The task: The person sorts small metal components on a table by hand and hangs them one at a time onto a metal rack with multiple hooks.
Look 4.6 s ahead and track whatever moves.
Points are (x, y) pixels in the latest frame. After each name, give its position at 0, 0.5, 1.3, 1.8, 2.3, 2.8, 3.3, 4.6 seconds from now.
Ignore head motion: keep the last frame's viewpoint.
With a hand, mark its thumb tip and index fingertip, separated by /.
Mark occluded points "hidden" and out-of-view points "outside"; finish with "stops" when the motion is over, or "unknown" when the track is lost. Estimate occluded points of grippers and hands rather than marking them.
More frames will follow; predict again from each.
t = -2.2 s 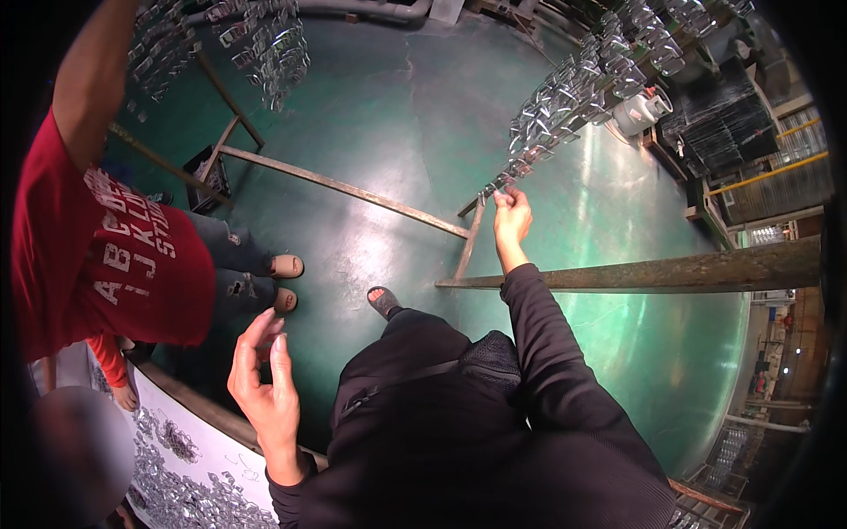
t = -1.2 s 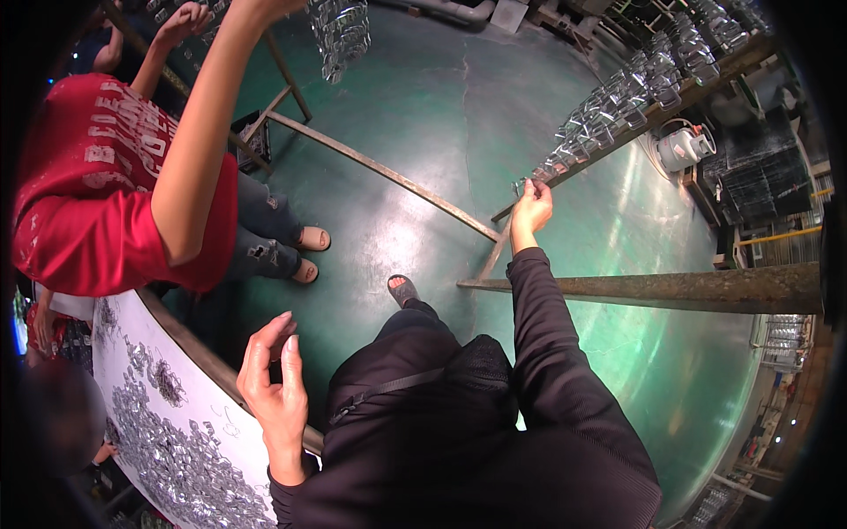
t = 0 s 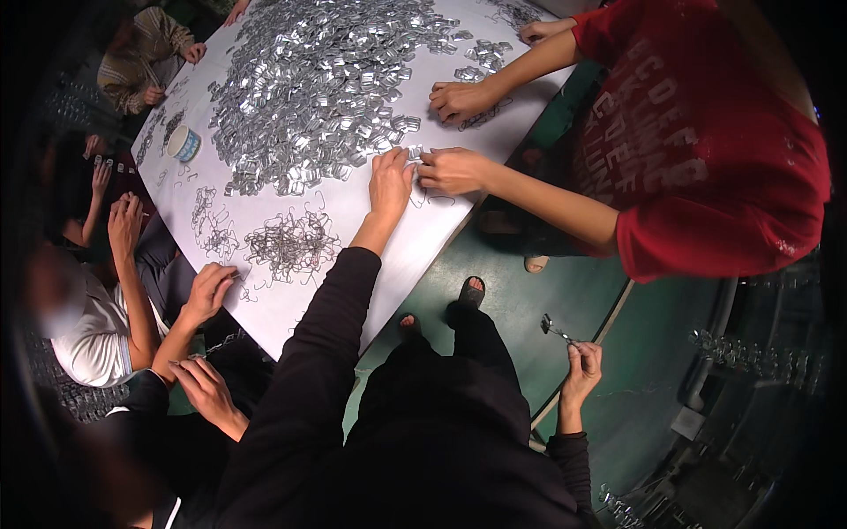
chain of metal buckles and hooks: (553, 328) (497, 288) (461, 307) (426, 325) (422, 323) (448, 300) (460, 239) (422, 281)
silver metal buckle: (414, 155) (430, 196) (463, 288) hidden hidden hidden hidden hidden
left hand: (407, 171)/(407, 153) (395, 162)/(395, 148) (448, 295)/(450, 285) (418, 337)/(417, 329) (415, 340)/(412, 330) (434, 312)/(427, 302) (400, 174)/(394, 159) (407, 260)/(406, 257)
right hand: (570, 348)/(573, 346) (499, 304)/(500, 296) (470, 317)/(472, 312) (421, 269)/(416, 261) (399, 250)/(398, 246) (461, 302)/(460, 296) (482, 247)/(487, 241) (431, 283)/(433, 274)

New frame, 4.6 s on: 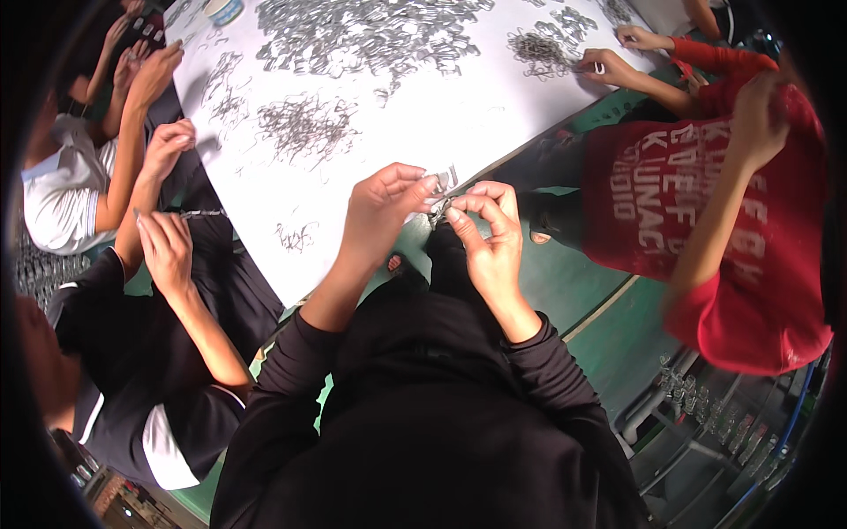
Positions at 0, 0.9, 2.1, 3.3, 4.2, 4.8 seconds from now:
chain of metal buckles and hooks: (439, 212) (382, 286) (392, 292) (417, 268) (454, 235) (408, 233)
silver metal buckle: hidden hidden hidden hidden (380, 85) (411, 216)
left hand: (432, 184)/(430, 180) (377, 297)/(374, 293) (387, 301)/(386, 298) (412, 275)/(407, 266) (371, 102)/(371, 85) (395, 225)/(395, 217)
right hand: (448, 216)/(454, 208) (388, 157)/(394, 150) (331, 125)/(329, 117) (434, 270)/(435, 272) (463, 245)/(469, 240) (415, 239)/(422, 233)

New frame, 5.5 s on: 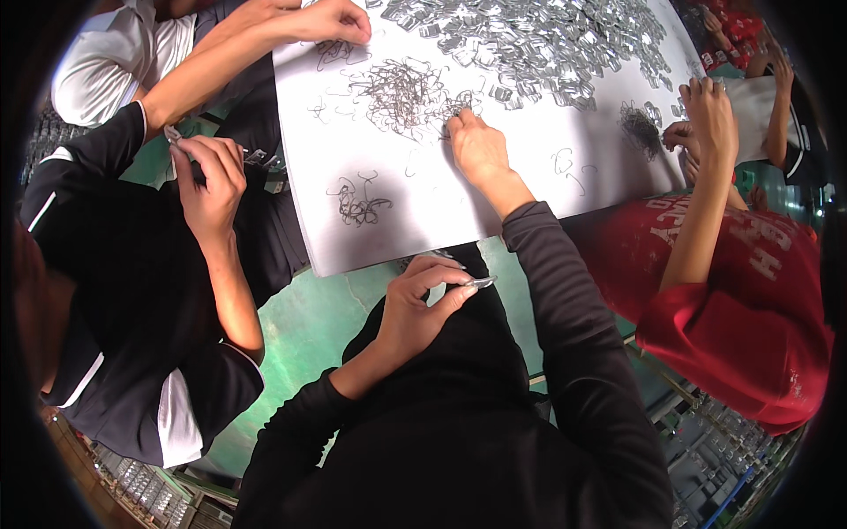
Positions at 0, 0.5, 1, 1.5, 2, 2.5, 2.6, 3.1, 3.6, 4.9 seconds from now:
chain of metal buckles and hooks: (476, 283) (486, 277) (472, 286) (467, 298) (509, 295) (544, 278) (543, 275) (516, 275) (479, 286) (519, 278)
left hand: (466, 291)/(466, 282) (468, 284)/(473, 277) (461, 292)/(466, 287) (454, 304)/(455, 299) (494, 300)/(495, 292) (505, 98)/(495, 82) (496, 94)/(488, 80) (509, 255)/(508, 247) (466, 294)/(470, 290) (505, 283)/(507, 274)
right hand: (456, 139)/(458, 133) (503, 169)/(503, 172) (450, 230)/(454, 226) (493, 248)/(490, 248) (521, 294)/(528, 289) (556, 307)/(556, 307) (554, 305)/(554, 303) (528, 293)/(539, 290) (477, 199)/(481, 201) (528, 279)/(535, 276)

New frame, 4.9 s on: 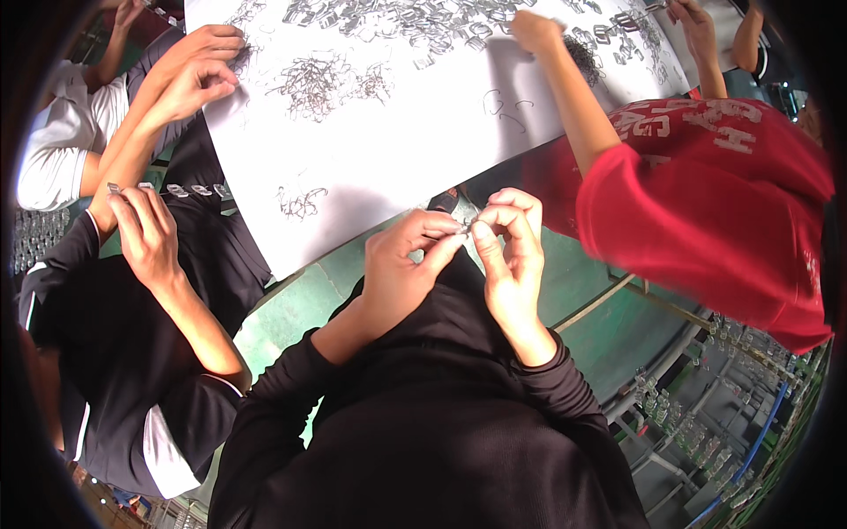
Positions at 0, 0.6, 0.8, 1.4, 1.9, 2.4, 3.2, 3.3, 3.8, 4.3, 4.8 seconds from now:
chain of metal buckles and hooks: (464, 229) (484, 209) (477, 222) (460, 226) (428, 242) (442, 237) (490, 219) (496, 213) (498, 200) (498, 216) (445, 247)
silver metal buckle: hidden hidden hidden hidden hidden hidden hidden hidden (413, 42) (505, 194) hidden
left hand: (453, 238)/(452, 229) (430, 60)/(414, 48) (416, 79)/(407, 68) (441, 240)/(441, 230) (427, 264)/(425, 255) (430, 255)/(434, 244) (477, 229)/(472, 219) (485, 227)/(481, 217) (418, 47)/(406, 33) (492, 198)/(488, 190) (438, 258)/(436, 249)
right hand: (473, 227)/(480, 222) (500, 240)/(507, 233) (494, 238)/(501, 234) (464, 239)/(469, 222) (408, 52)/(399, 50) (466, 151)/(463, 156) (499, 223)/(502, 221) (506, 219)/(512, 215) (512, 225)/(520, 221) (501, 227)/(505, 224) (449, 171)/(447, 166)

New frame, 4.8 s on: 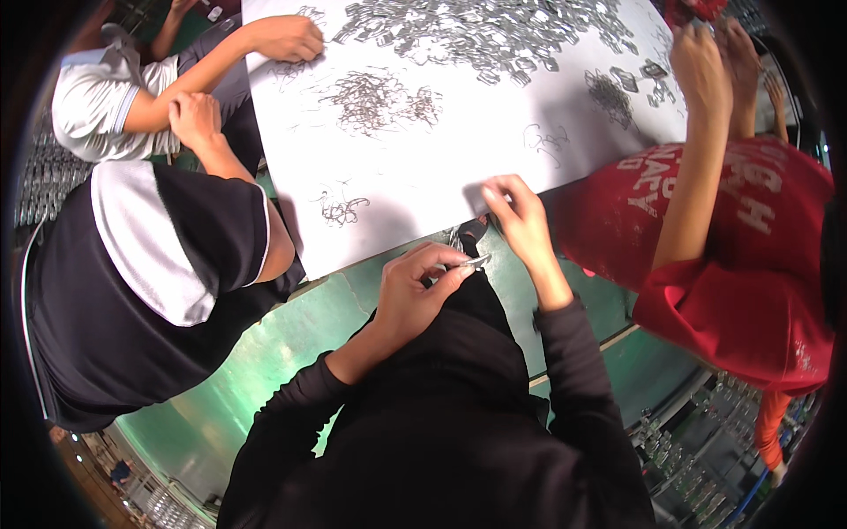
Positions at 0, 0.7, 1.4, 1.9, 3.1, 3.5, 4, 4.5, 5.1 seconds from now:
chain of metal buckles and hooks: (470, 259) (429, 260) (515, 249) (522, 229) (470, 259) (454, 266) (442, 251) (431, 251) (430, 242)
left hand: (462, 269)/(462, 260) (437, 281)/(437, 271) (483, 211)/(487, 203) (483, 86)/(482, 78) (466, 269)/(464, 251) (456, 277)/(459, 262) (457, 281)/(463, 268) (456, 281)/(459, 271) (449, 274)/(457, 259)
right hand: (482, 193)/(480, 188) (442, 155)/(445, 157) (530, 260)/(538, 258) (530, 260)/(538, 255) (505, 389)/(503, 378) (443, 124)/(446, 106) (434, 109)/(439, 95) (409, 350)/(379, 368) (468, 112)/(469, 100)

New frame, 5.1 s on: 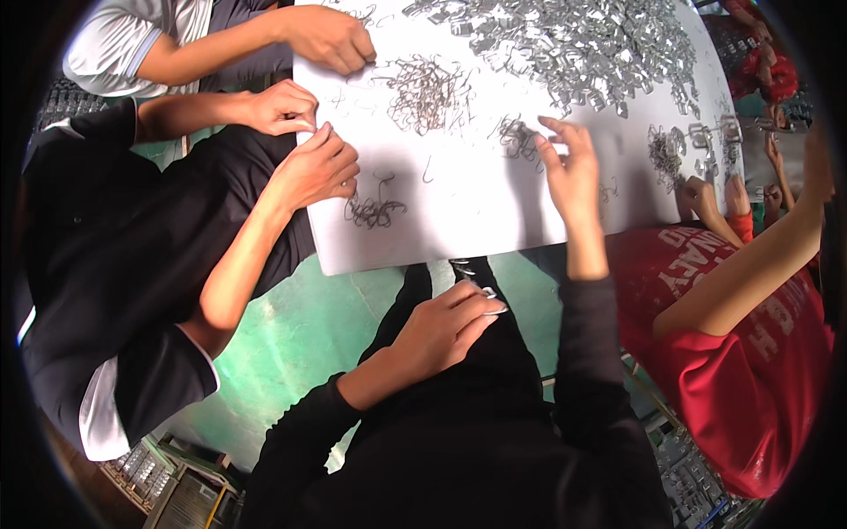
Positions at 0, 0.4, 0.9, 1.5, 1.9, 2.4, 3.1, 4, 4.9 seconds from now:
chain of metal buckles and hooks: (474, 282) (488, 279) (512, 295) (558, 296) (557, 281) (545, 284) (490, 300) (482, 306) (543, 273)
left hand: (487, 321)/(500, 307) (490, 314)/(504, 297) (503, 302)/(507, 291) (534, 262)/(543, 246) (548, 98)/(540, 78) (551, 193)/(548, 178) (478, 305)/(480, 297) (470, 309)/(473, 298) (544, 124)/(537, 108)
right hand: (546, 145)/(549, 129) (507, 95)/(509, 92) (562, 252)/(553, 257) (572, 306)/(573, 306) (569, 312)/(565, 308) (554, 299)/(561, 293) (520, 259)/(519, 254) (508, 311)/(504, 312) (547, 302)/(545, 299)

